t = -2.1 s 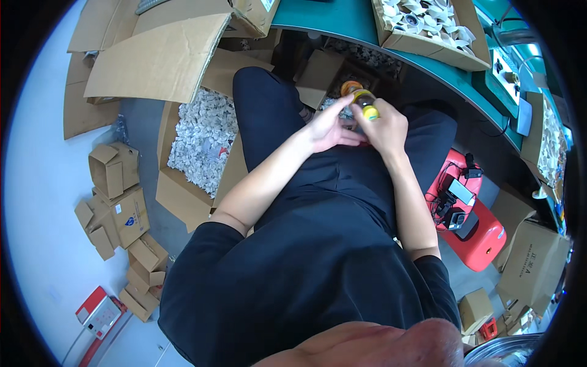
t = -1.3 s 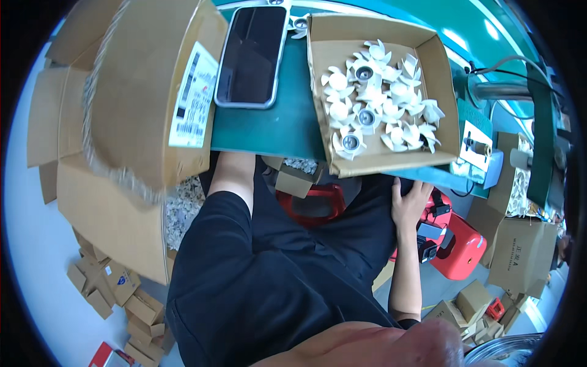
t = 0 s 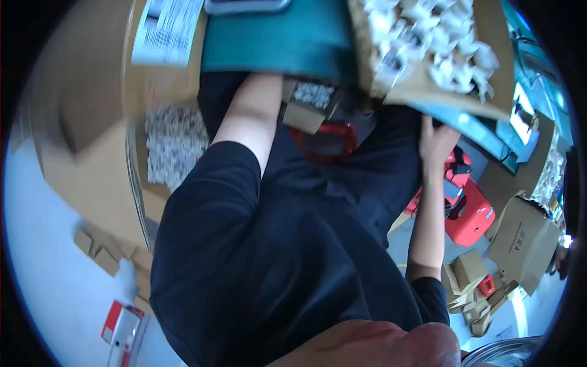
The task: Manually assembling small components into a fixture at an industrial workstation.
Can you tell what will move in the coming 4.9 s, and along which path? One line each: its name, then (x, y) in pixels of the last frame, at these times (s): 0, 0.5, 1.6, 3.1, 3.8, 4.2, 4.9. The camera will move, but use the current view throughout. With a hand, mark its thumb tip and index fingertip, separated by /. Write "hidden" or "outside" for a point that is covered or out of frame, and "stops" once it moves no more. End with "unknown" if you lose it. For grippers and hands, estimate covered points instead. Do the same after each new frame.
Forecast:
left hand: (335, 28)/(334, 28) (322, 100)/(309, 100) (263, 184)/(248, 176) (204, 174)/(205, 173) (201, 183)/(202, 182) stops
right hand: (424, 111)/(440, 105) (416, 112)/(435, 99) (276, 62)/(287, 64) outside outside outside outside

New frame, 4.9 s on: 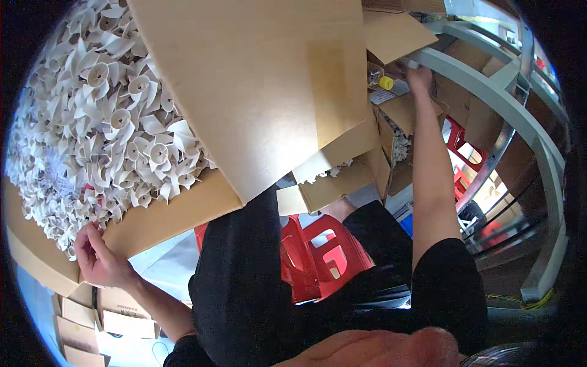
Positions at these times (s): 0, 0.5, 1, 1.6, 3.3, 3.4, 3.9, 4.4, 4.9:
plastic bottle with yellow cap: (377, 78) (377, 78) (398, 75) (290, 130) hidden hidden hidden hidden hidden
red plastic stool: (314, 256) (314, 256) (314, 256) (314, 256) (306, 267) (310, 268) (288, 224) (304, 252) (304, 252)
left hand: (88, 229)/(89, 224) (92, 223)/(92, 220) (92, 218)/(92, 213) (104, 212)/(101, 209) (276, 351)/(290, 357) (274, 347)/(288, 350) (361, 303)/(364, 308) (368, 295)/(368, 298) (359, 350)/(356, 344)
right hand: (404, 59)/(413, 55) (391, 76)/(399, 69) (404, 79)/(413, 77) (288, 255)/(290, 229) (279, 274)/(282, 247) (281, 275)/(283, 248) (255, 242)/(250, 238) (352, 239)/(348, 231) (329, 327)/(324, 322)

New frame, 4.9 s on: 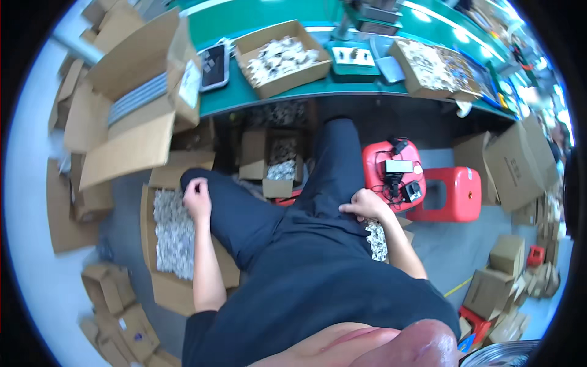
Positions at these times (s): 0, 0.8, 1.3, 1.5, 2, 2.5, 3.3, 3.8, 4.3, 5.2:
stack of metal rings: hidden hidden (191, 83) (190, 89) (199, 93) (195, 93) (162, 103) (318, 139) (308, 167) (291, 180)
metal ring: hidden hidden hidden hidden hidden hidden hidden (330, 126) (367, 59) (361, 57)
left hand: (204, 182)/(205, 182) (136, 143)/(140, 136) (188, 88)/(184, 78) (188, 95)/(183, 85) (202, 97)/(197, 87) (197, 94)/(199, 85) (144, 90)/(178, 106) (324, 116)/(331, 136) (317, 147)/(322, 162) (296, 162)/(300, 172)
right hand: (343, 212)/(357, 217) (344, 187)/(363, 198) (343, 181)/(365, 196) (343, 167)/(364, 183) (333, 162)/(356, 174) (324, 158)/(348, 169) (294, 120)/(282, 102) (338, 128)/(328, 111) (355, 55)/(362, 52) (442, 83)/(449, 75)

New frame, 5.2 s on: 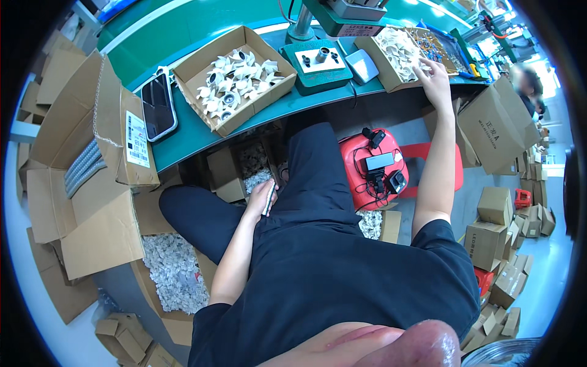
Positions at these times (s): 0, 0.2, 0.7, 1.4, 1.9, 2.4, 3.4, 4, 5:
stack of metal rings: (270, 199) (265, 200) (265, 202) (268, 200) (271, 199) (274, 198) (262, 191) (272, 183) hidden
white plastic fan impeller: hidden (418, 69) (424, 55) (332, 50) (328, 51) (328, 49) (332, 50) hidden hidden
metal ring: hidden hidden hidden hidden hidden hidden hidden (275, 165) (321, 51)
left hand: (270, 179)/(277, 188) (266, 180)/(273, 189) (265, 182)/(272, 190) (270, 179)/(276, 188) (272, 178)/(278, 187) (276, 178)/(282, 187) (256, 177)/(269, 183) (265, 167)/(285, 175) (287, 185)/(293, 189)
right hand: (417, 67)/(423, 58) (415, 65)/(421, 60) (430, 54)/(428, 51) (338, 41)/(334, 40) (333, 43)/(332, 42) (329, 41)/(329, 43) (329, 53)/(332, 41) (282, 163)/(264, 139) (325, 50)/(332, 42)

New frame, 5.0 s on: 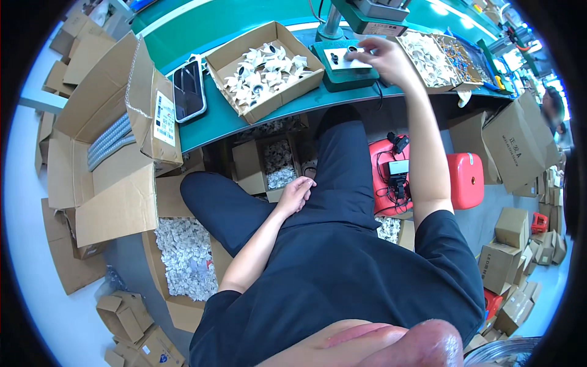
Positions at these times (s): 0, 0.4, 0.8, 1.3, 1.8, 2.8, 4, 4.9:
white plastic fan impeller: hidden (443, 66) (405, 42) (359, 50) (356, 50) (348, 58) hidden hidden
metal ring: hidden hidden hidden hidden hidden hidden (307, 166) (353, 50)
right hand: (357, 51)/(364, 44) (442, 61)/(448, 55) (411, 49)/(417, 43) (364, 55)/(363, 46) (362, 56)/(357, 46) (343, 59)/(352, 42) (320, 149)/(313, 138) (358, 48)/(365, 46)

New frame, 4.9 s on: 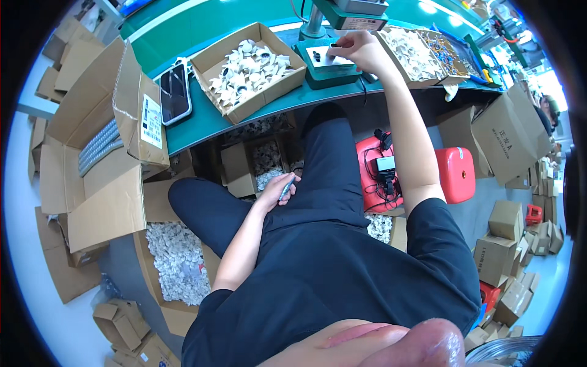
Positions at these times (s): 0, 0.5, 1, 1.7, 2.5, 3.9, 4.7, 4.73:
stack of metal rings: (287, 188) (288, 188) (288, 187) (288, 187) (288, 186) (277, 177) (282, 181) (285, 183)
white plastic fan impeller: hidden hidden (422, 49) (381, 38) (338, 47) (296, 68) hidden hidden
right hand: (338, 46)/(345, 44) (418, 52)/(415, 41) (420, 47)/(419, 40) (391, 40)/(391, 34) (343, 50)/(340, 43) (293, 70)/(306, 53) (327, 73)/(332, 66) (334, 64)/(340, 56)

